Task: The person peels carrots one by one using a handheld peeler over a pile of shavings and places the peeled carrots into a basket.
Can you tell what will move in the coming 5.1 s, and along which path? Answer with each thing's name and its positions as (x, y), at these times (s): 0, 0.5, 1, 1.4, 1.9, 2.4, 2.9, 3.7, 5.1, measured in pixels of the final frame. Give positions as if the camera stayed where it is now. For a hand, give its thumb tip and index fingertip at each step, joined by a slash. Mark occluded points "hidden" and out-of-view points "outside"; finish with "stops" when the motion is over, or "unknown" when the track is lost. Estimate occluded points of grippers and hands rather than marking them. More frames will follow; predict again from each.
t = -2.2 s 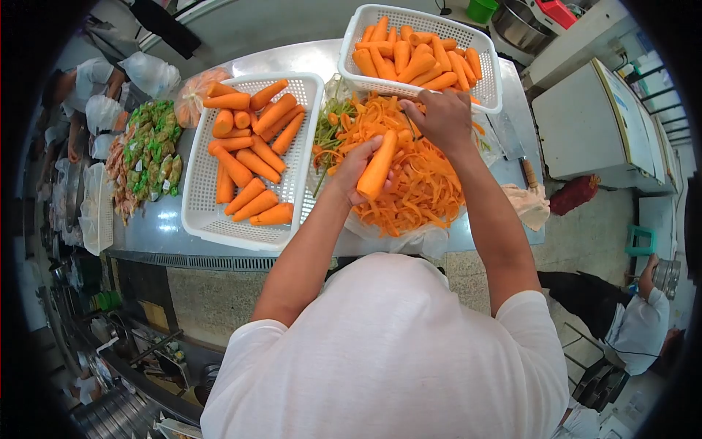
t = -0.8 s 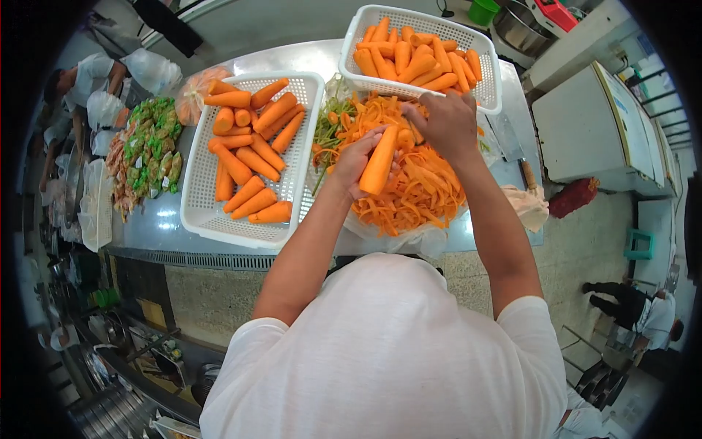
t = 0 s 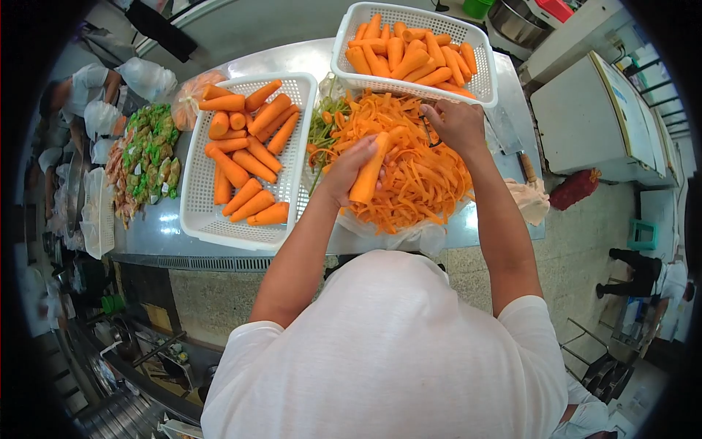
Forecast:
black handheld peeler: (431, 130) (416, 135) (410, 141) (418, 133) (413, 147) (443, 155) (460, 189) (403, 186) (407, 161)
orange carrot: (370, 169) (372, 176) (368, 171) (373, 180) (371, 180) (376, 166) (382, 106) (390, 25) (390, 25)
orange carrot: (228, 166) (228, 166) (228, 166) (228, 166) (228, 166) (228, 166) (228, 166) (227, 162) (386, 183)
left hand: (378, 146)/(388, 138) (391, 162)/(390, 143) (371, 146)/(382, 138) (389, 165)/(391, 145) (389, 163)/(397, 148) (400, 144)/(411, 134) (319, 91)/(319, 81) (226, 142)/(212, 148) (382, 153)/(389, 154)
right hand: (423, 108)/(440, 117) (399, 114)/(420, 116) (399, 116)/(420, 120) (400, 115)/(424, 115) (399, 124)/(417, 124) (441, 130)/(453, 144) (470, 164)/(467, 178) (398, 157)/(412, 175) (406, 134)/(420, 142)

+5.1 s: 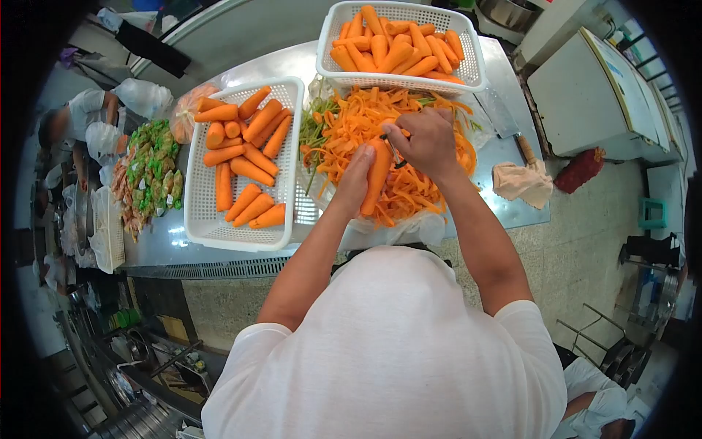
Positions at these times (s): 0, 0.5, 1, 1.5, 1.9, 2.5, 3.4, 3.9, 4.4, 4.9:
black handheld peeler: (394, 151) (390, 153) (388, 150) (384, 150) (394, 135) (388, 150) (437, 142) (393, 176) hidden hidden
orange carrot: (376, 176) (371, 178) (365, 175) (366, 177) (364, 177) (362, 178) (352, 90) (367, 149) (360, 152) (359, 156)
left hand: (369, 146)/(378, 146) (367, 148)/(375, 150) (361, 145)/(372, 147) (359, 145)/(371, 152) (361, 144)/(369, 149) (351, 145)/(370, 153) (327, 101)/(320, 95) (358, 130)/(380, 130) (351, 134)/(367, 124) (357, 124)/(376, 120)
right hand: (389, 124)/(405, 131) (386, 121)/(398, 127) (382, 118)/(395, 125) (376, 119)/(387, 121) (386, 109)/(397, 112) (383, 116)/(397, 127) (437, 114)/(442, 134) (380, 153)/(399, 148) (353, 150)/(373, 137) (355, 144)/(366, 128)

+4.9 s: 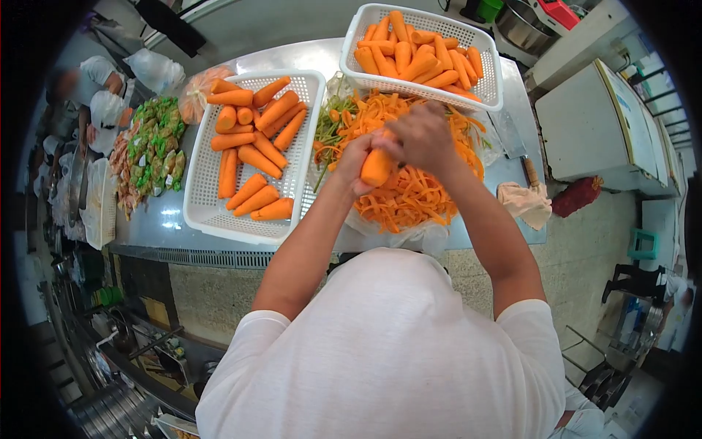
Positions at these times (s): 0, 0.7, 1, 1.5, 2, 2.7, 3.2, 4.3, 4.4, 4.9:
black handheld peeler: hidden hidden (425, 123) (415, 132) (421, 130) (429, 127) (417, 133) (442, 146) (447, 158) (470, 182)
orange carrot: (380, 160) (378, 155) (377, 164) (381, 160) (378, 164) (377, 166) (381, 164) (367, 169) (372, 171) (396, 60)
left hand: (378, 128)/(397, 126) (376, 130)/(390, 135) (377, 139)/(395, 138) (380, 134)/(398, 138) (380, 133)/(395, 127) (380, 143)/(398, 138) (382, 135)/(400, 140) (368, 145)/(387, 140) (378, 144)/(389, 141) (350, 125)/(351, 119)
right hand: (377, 148)/(389, 133) (387, 135)/(401, 123) (409, 109)/(425, 106) (399, 111)/(417, 109) (383, 136)/(395, 125) (417, 107)/(433, 106) (405, 113)/(421, 109) (440, 121)/(449, 129) (446, 134)/(452, 143) (479, 157)/(473, 164)

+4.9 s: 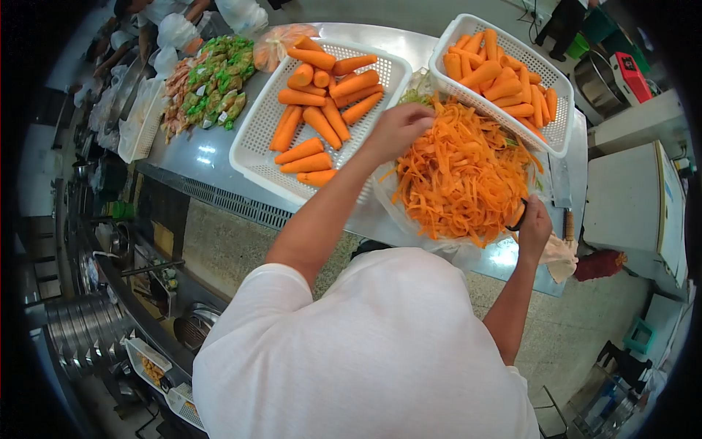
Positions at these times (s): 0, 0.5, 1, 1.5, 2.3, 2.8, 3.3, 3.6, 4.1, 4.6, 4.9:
black handheld peeler: (518, 215) (500, 199) (498, 186) (486, 177) (486, 167) (481, 167) (479, 163) (482, 162) (483, 160) (485, 163) (502, 163)
orange carrot: (307, 164) (312, 156) (426, 161) (460, 199) (456, 194) (453, 193) (449, 190) (450, 187) (453, 187) (455, 190) (456, 177)
left hand: (429, 123)/(431, 117) (316, 159)/(325, 145) (421, 136)/(434, 124) (462, 162)/(469, 174) (465, 161)/(466, 170) (461, 161)/(464, 172) (457, 156)/(459, 168) (455, 150)/(460, 161) (454, 147)/(461, 162) (455, 146)/(464, 163) (471, 157)/(465, 145)
right hand: (533, 195)/(525, 200) (516, 176)/(509, 189) (509, 162)/(513, 177) (487, 154)/(496, 165) (488, 143)/(496, 153) (483, 143)/(492, 155) (483, 137)/(490, 147) (487, 135)/(489, 147) (489, 133)/(490, 148) (490, 135)/(494, 153) (510, 138)/(510, 155)

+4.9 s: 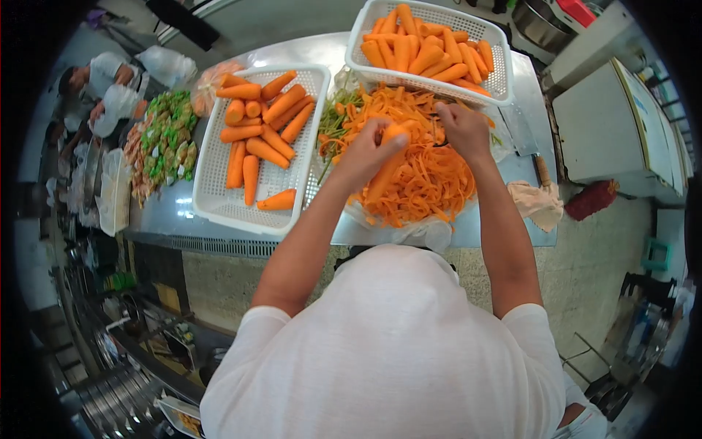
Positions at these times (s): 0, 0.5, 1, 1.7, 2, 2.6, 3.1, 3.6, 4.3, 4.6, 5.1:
black handheld peeler: (441, 131) (452, 152) (434, 114) hidden hidden hidden (418, 109) (419, 109) stops
orange carrot: (387, 161) (372, 124) (397, 161) (390, 157) (387, 142) (381, 153) (387, 161) (386, 158) (386, 148) (388, 158) (388, 155)
left hand: (400, 137)/(394, 126) (353, 101)/(380, 107) (390, 135)/(411, 139) (382, 122)/(400, 116) (374, 118)/(392, 109) (374, 121)/(394, 117) (383, 132)/(400, 126) (378, 128)/(399, 127) (373, 117)/(391, 120) (380, 123)/(398, 128) (376, 120)/(395, 122)
right hand: (439, 103)/(448, 120) (446, 126)/(457, 129) (424, 91)/(441, 94) (380, 117)/(397, 114) (375, 128)/(396, 126) (382, 105)/(403, 105) (402, 95)/(422, 98) (408, 91)/(425, 95) (371, 132)/(389, 128) (410, 87)/(427, 92) (407, 90)/(421, 90)

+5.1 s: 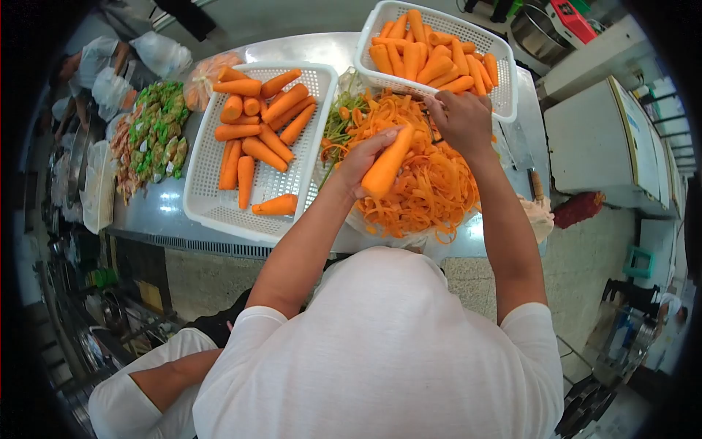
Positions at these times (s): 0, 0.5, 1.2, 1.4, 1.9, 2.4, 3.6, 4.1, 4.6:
black handheld peeler: (434, 128) (434, 129) (455, 147) (468, 172) (479, 189) (480, 210) (477, 179) (446, 176) (432, 171)
orange carrot: (388, 162) (385, 161) (368, 170) (368, 169) (432, 54) (459, 91) stops
left hand: (389, 131)/(407, 134) (385, 135)/(404, 133) (370, 142)/(392, 139) (371, 142)/(390, 144) (442, 77)/(436, 63) (430, 161)/(433, 137) (432, 168)/(432, 147) (417, 173)/(418, 165) (392, 169)/(393, 155)
right hand: (422, 103)/(435, 103) (425, 103)/(438, 103) (455, 122)/(465, 129) (472, 147)/(474, 159) (492, 172)/(479, 175) (485, 195)/(480, 189) (466, 183)/(479, 182) (439, 186)/(447, 181) (421, 175)/(425, 163)

